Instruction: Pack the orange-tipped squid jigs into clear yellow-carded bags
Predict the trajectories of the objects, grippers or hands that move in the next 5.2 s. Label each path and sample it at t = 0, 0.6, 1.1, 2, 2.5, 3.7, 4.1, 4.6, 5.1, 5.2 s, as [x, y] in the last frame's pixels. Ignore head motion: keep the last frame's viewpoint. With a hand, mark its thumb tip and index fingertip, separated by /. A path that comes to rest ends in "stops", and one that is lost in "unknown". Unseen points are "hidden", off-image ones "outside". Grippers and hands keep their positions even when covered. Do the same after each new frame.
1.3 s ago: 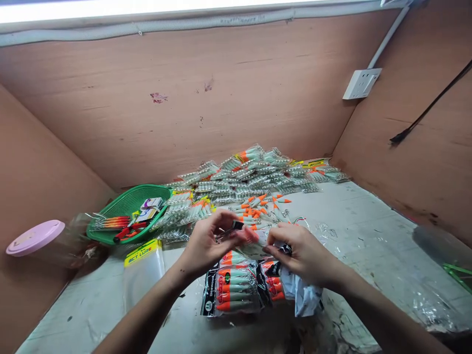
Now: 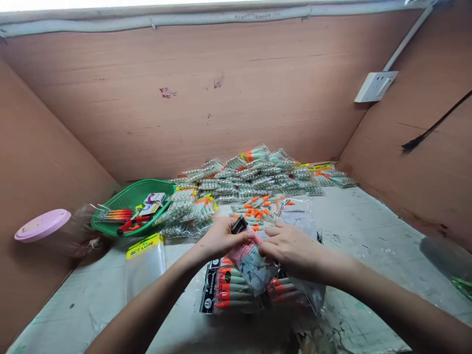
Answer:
bunch of crumpled empty plastic bags: [306, 265] [328, 291] [346, 278] [266, 207] [381, 245] [386, 226] [389, 211] [334, 241] [272, 226] [276, 220]
black-carded squid jig packet: [252, 259] [261, 267] [263, 243] [237, 200] [331, 207] hidden hidden hidden hidden hidden
black-carded squid jig packet: hidden hidden hidden [281, 247] [285, 246] [296, 244] [303, 239] [283, 216] [254, 205] [261, 203]
left hand: [257, 235]/[239, 242] [265, 245]/[247, 246] [261, 223]/[245, 229] [221, 183]/[216, 187] [275, 270]/[280, 246] [282, 260]/[285, 243] [276, 242]/[271, 245] [257, 211]/[258, 210] [241, 199]/[246, 198] [240, 200]/[240, 193]
right hand: [267, 252]/[269, 258] [293, 270]/[291, 281] [299, 265]/[289, 243] [257, 179]/[265, 185] [357, 213]/[356, 215] [329, 232]/[329, 239] [343, 241]/[328, 239] [306, 205]/[306, 213] [256, 194]/[266, 199] [260, 190]/[271, 197]

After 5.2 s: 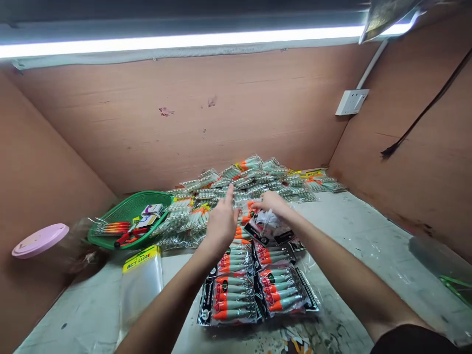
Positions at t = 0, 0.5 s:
bunch of crumpled empty plastic bags: [270, 227] [364, 245]
black-carded squid jig packet: [254, 211] [327, 234]
left hand: [235, 208]/[234, 202] [290, 316]/[286, 293]
right hand: [253, 199]/[265, 205] [341, 222]/[343, 221]

